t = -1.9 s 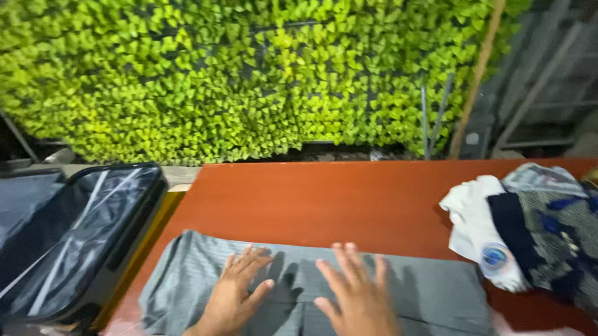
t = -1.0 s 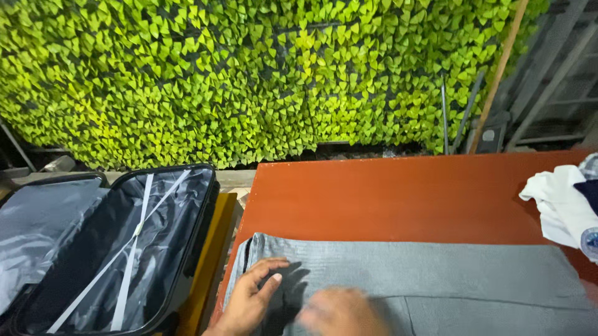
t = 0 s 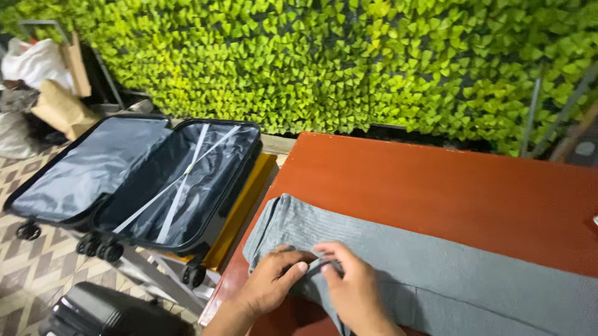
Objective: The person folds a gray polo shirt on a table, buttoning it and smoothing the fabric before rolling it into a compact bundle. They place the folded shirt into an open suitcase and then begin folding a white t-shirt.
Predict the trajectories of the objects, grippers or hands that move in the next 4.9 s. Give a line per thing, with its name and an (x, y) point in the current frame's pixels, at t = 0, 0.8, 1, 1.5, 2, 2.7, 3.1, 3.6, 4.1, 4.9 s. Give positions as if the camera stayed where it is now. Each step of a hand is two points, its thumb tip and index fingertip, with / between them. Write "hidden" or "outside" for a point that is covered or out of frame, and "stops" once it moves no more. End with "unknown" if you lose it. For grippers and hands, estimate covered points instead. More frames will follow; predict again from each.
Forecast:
gray polo shirt: (402, 271) (386, 277) (381, 277) (429, 292) (374, 269) (340, 238) stops
gray suitcase strap: (205, 147) (205, 147) (205, 147) (205, 147) (205, 147) (205, 147) (193, 146) (203, 147) (202, 150) (216, 129)
gray suitcase strap: (166, 205) (166, 205) (166, 205) (166, 205) (166, 205) (166, 205) (159, 195) (165, 187) (157, 186) (168, 196)
left hand: (305, 267)/(308, 259) (290, 208)/(302, 198) (295, 202)/(303, 198) (360, 249)/(358, 219) (324, 228)/(328, 211) (185, 177)/(190, 180) (199, 178)/(196, 183) (201, 176)/(206, 183) (198, 183)/(200, 187) (189, 217)/(188, 223)
right hand: (326, 266)/(320, 247) (412, 241)/(425, 216) (413, 241)/(428, 213) (357, 257)/(367, 223) (366, 259)/(389, 229) (212, 183)/(217, 185) (201, 186)/(209, 189) (201, 176)/(206, 183) (200, 174)/(198, 182) (196, 202)/(201, 200)

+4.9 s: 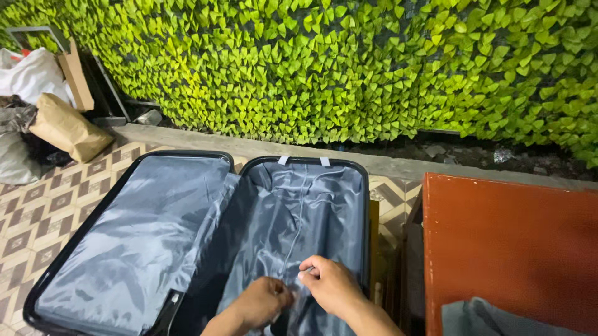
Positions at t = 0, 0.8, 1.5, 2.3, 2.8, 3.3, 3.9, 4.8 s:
gray polo shirt: (486, 321) (486, 321) (486, 321) (486, 321) (486, 321) (486, 321) outside outside
gray suitcase strap: (295, 299) outside hidden hidden hidden hidden hidden hidden
left hand: (291, 296)/(289, 303) (286, 318)/(285, 320) (389, 242)/(384, 236) outside outside outside outside outside
right hand: (301, 276)/(304, 270) outside/(328, 319) (392, 282)/(392, 275) outside outside outside outside outside

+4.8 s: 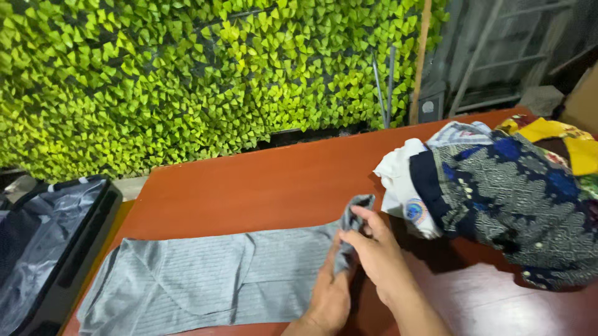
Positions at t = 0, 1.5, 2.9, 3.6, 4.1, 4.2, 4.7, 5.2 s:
gray polo shirt: (238, 275) (218, 286) (226, 268) (233, 275) (223, 277) (221, 276) (210, 273) (170, 280)
left hand: (351, 269)/(342, 236) (178, 290)/(163, 255) (140, 277)/(144, 252) (167, 296)/(164, 258) (183, 317)/(194, 296) (183, 320)/(192, 303) (157, 321)/(152, 296) (26, 289)/(35, 265)
right hand: (345, 234)/(351, 214) (229, 275)/(245, 241) (143, 289)/(135, 264) (187, 278)/(179, 259) (227, 296)/(199, 266) (223, 299)/(195, 268) (194, 302)/(176, 287) (112, 278)/(131, 258)

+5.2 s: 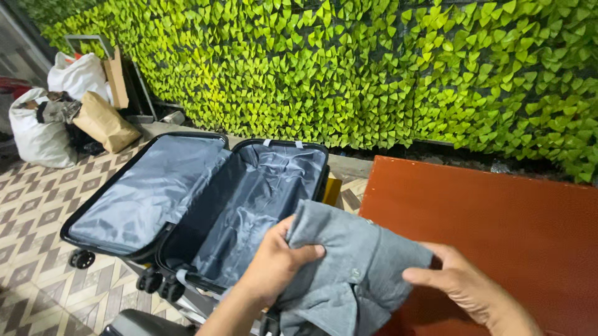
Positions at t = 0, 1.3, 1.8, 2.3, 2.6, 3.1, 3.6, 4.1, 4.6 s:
gray polo shirt: (348, 266) (289, 206) (271, 208) (247, 211) (255, 213) (250, 184) (262, 183) (263, 178) (261, 175)
left hand: (325, 251)/(325, 227) (268, 203)/(273, 192) (260, 218)/(261, 228) (236, 205)/(248, 158) (241, 199)/(247, 194) (231, 184)/(232, 177) (246, 196)/(251, 197) (251, 195)/(249, 187) (254, 197)/(239, 184)
right hand: (402, 270)/(391, 248) (305, 206)/(315, 186) (277, 197)/(297, 190) (254, 195)/(247, 165) (277, 204)/(294, 192) (264, 190)/(284, 178) (272, 216)/(282, 197) (278, 216)/(290, 193) (281, 219)/(295, 194)

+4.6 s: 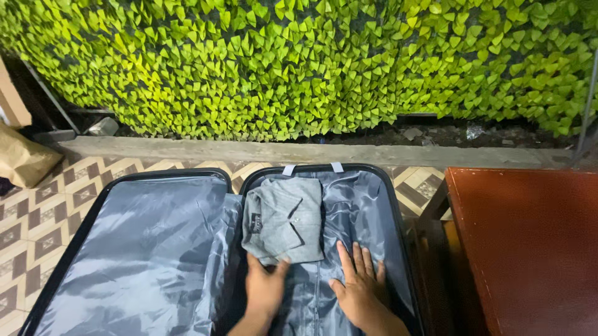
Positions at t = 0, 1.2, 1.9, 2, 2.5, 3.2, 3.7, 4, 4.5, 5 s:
left hand: (286, 259)/(257, 241) (272, 261)/(238, 248) (292, 233)/(272, 206) (313, 230)/(297, 195) (324, 239)/(309, 201) outside/(543, 304) outside outside outside outside
right hand: (331, 281)/(340, 241) (328, 292)/(330, 259) (330, 294)/(332, 258) (329, 294)/(332, 258) (331, 292)/(335, 256) outside/(571, 320) outside outside outside outside

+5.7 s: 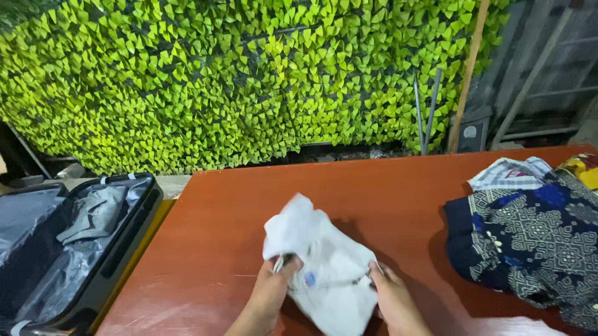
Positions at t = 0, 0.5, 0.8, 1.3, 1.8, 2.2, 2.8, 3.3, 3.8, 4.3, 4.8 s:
white t-shirt: (322, 266) (287, 273) (298, 271) (279, 278) (283, 284) (290, 277) (324, 258) (320, 246) (328, 276) (300, 258) (362, 244)
left hand: (291, 255)/(292, 244) (246, 264)/(250, 254) (217, 260)/(219, 245) (302, 287)/(306, 263) (327, 258)/(327, 249) (312, 223)/(310, 212) (293, 240)/(280, 228) (213, 206)/(220, 205) (267, 290)/(267, 283) (274, 216)/(274, 193) (293, 249)/(287, 249)
right hand: (372, 256)/(365, 251) (338, 266)/(342, 263) (375, 251)/(372, 247) (338, 285)/(336, 271) (324, 283)/(324, 273) (318, 271)/(327, 261) (375, 224)/(367, 221) (445, 247)/(440, 241) (369, 306)/(354, 267) (298, 241)/(301, 179) (450, 144)/(444, 133)

